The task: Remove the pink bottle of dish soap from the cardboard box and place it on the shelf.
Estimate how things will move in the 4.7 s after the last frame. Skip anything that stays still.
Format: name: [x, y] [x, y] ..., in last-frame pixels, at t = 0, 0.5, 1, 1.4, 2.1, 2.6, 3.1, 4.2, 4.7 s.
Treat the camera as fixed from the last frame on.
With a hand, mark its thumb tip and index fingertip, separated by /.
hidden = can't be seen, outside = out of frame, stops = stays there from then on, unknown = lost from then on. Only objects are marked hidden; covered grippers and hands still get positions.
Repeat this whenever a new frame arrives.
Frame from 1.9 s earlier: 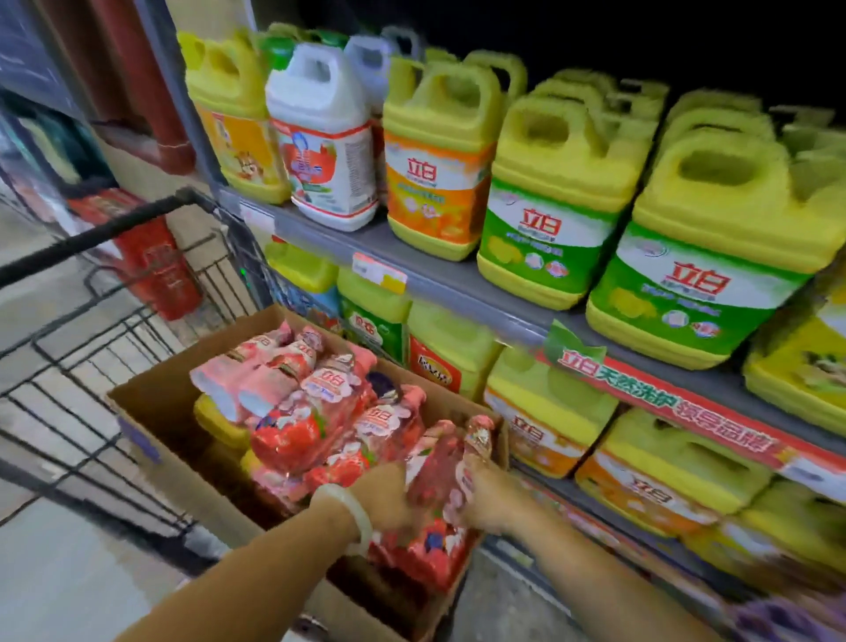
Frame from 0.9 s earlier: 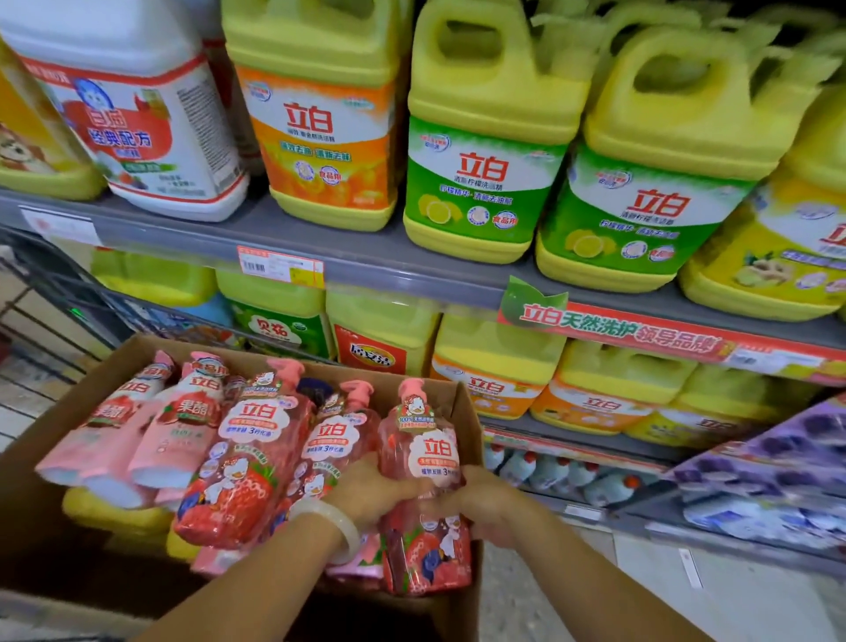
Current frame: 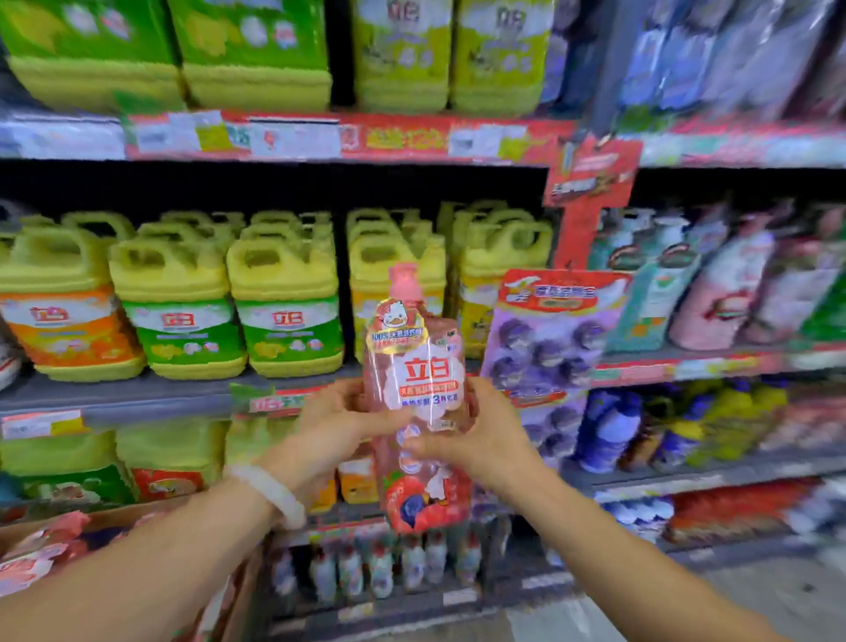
clear pink berry dish soap pump bottle: [418, 410] outside outside outside outside outside outside outside outside
left hand: [413, 418]/[403, 392] outside outside outside outside outside outside outside/[825, 75] [624, 437]/[522, 454]
right hand: [404, 449]/[432, 399] outside outside outside outside outside outside [844, 119]/[828, 77] [593, 499]/[514, 437]

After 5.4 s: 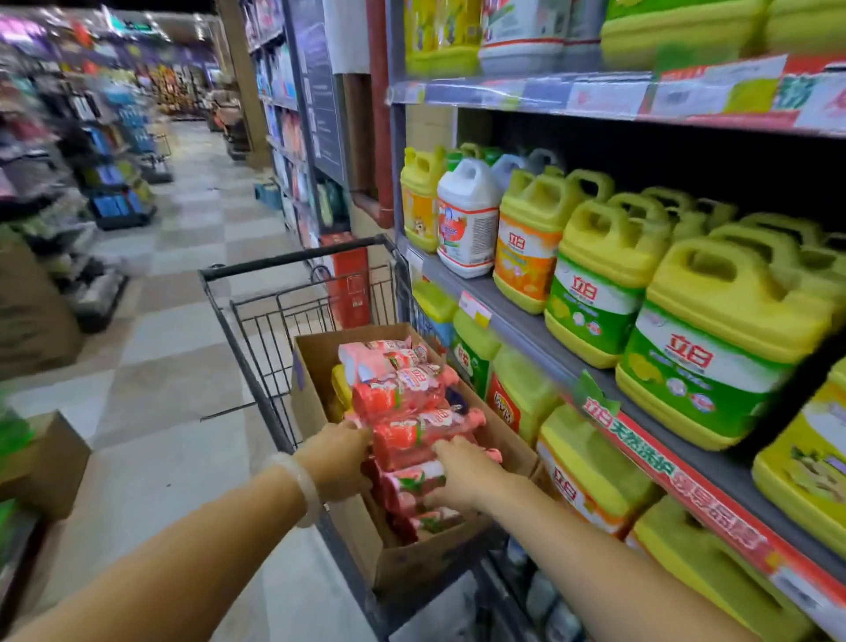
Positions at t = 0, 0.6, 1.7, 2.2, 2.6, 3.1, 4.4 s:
clear pink berry dish soap pump bottle: [403, 392] [403, 392] [415, 356] [632, 635] hidden hidden hidden
left hand: [384, 469]/[391, 432] [379, 381]/[367, 375] [383, 373]/[402, 361] outside/[570, 607] unknown
right hand: [422, 497]/[436, 453] [401, 388]/[408, 402] [389, 363]/[439, 366] outside unknown

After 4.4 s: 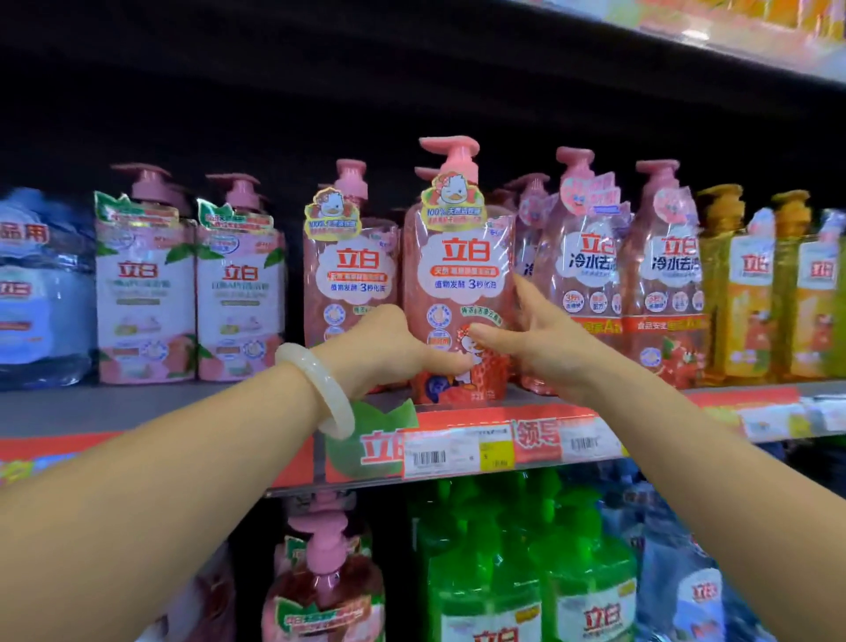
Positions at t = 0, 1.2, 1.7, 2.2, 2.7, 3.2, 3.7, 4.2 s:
clear pink berry dish soap pump bottle: [459, 289] [477, 274] stops
left hand: [484, 367]/[443, 348] [357, 343]/[332, 281] unknown
right hand: [469, 332]/[474, 277] [377, 306]/[394, 236] unknown

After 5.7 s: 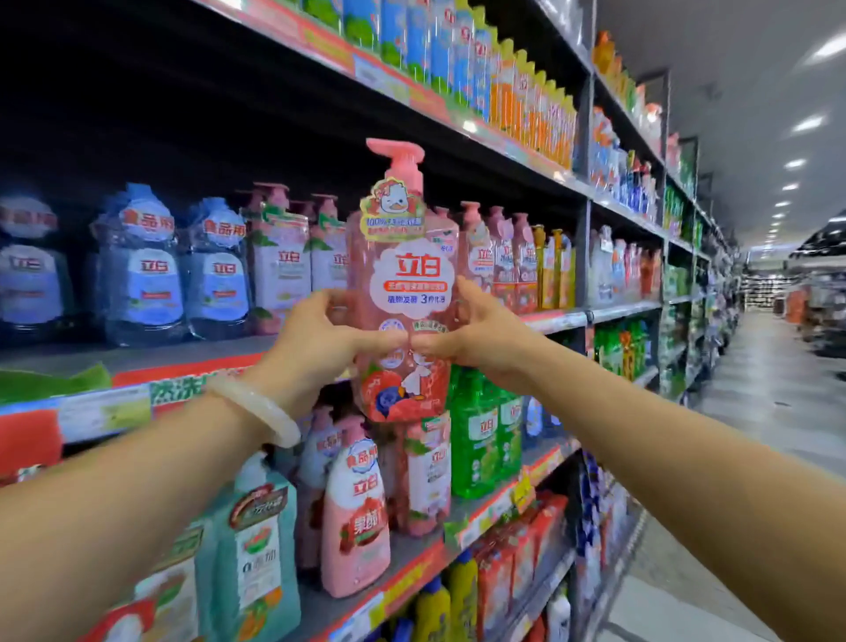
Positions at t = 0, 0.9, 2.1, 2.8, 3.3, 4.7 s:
clear pink berry dish soap pump bottle: [403, 294] [425, 267] [441, 266] stops
left hand: [412, 339]/[369, 302] [430, 287]/[412, 275] [471, 281]/[419, 266] [455, 306]/[443, 294] [427, 320]/[404, 289] unknown
right hand: [413, 350]/[415, 297] [434, 293]/[429, 265] [456, 292]/[489, 258] [462, 307]/[490, 275] [427, 322]/[425, 272] unknown

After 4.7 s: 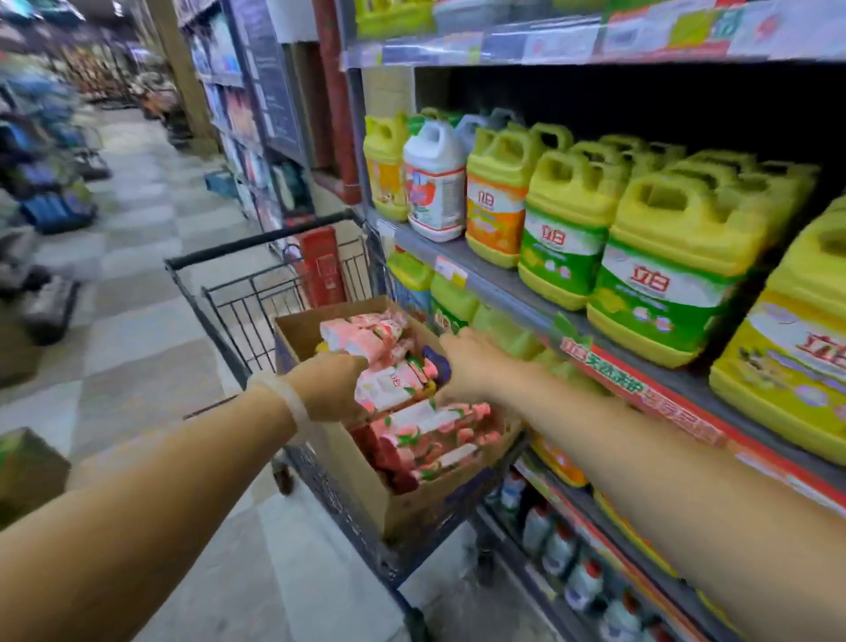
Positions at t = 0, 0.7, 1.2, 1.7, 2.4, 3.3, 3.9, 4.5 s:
pink peach dish soap pump bottle with white label: [426, 426] [429, 433] [430, 437] [435, 401] outside hidden hidden hidden
left hand: [372, 405]/[364, 375] [404, 412]/[393, 418] [411, 431]/[419, 433] [411, 408]/[436, 403] outside unknown
right hand: [430, 398]/[445, 357] [420, 414]/[455, 430] [412, 407]/[449, 438] [421, 397]/[451, 393] unknown

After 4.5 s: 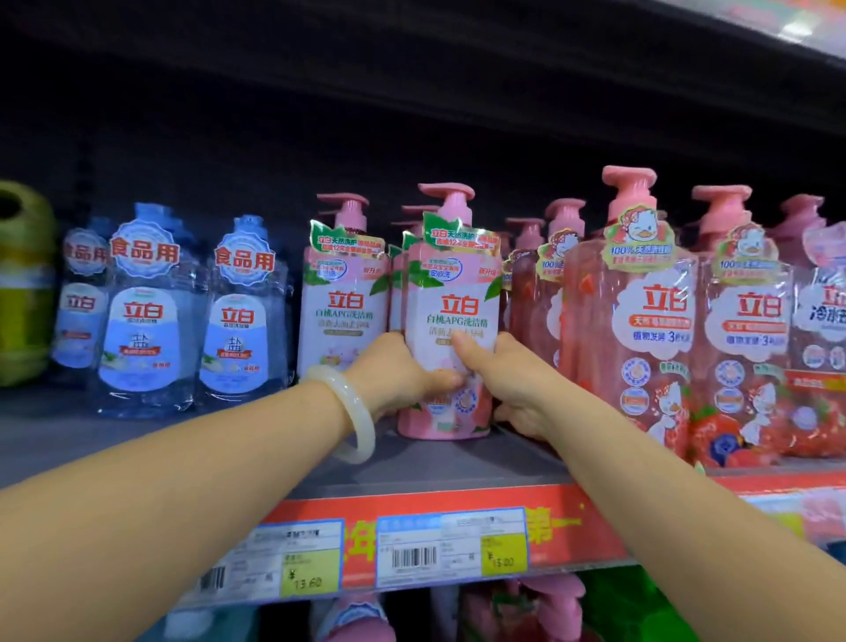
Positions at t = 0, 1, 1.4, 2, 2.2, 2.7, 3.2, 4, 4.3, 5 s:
left hand: [463, 381]/[454, 352] [312, 395]/[285, 337] unknown
right hand: [444, 331]/[446, 341] [301, 366]/[350, 297] unknown

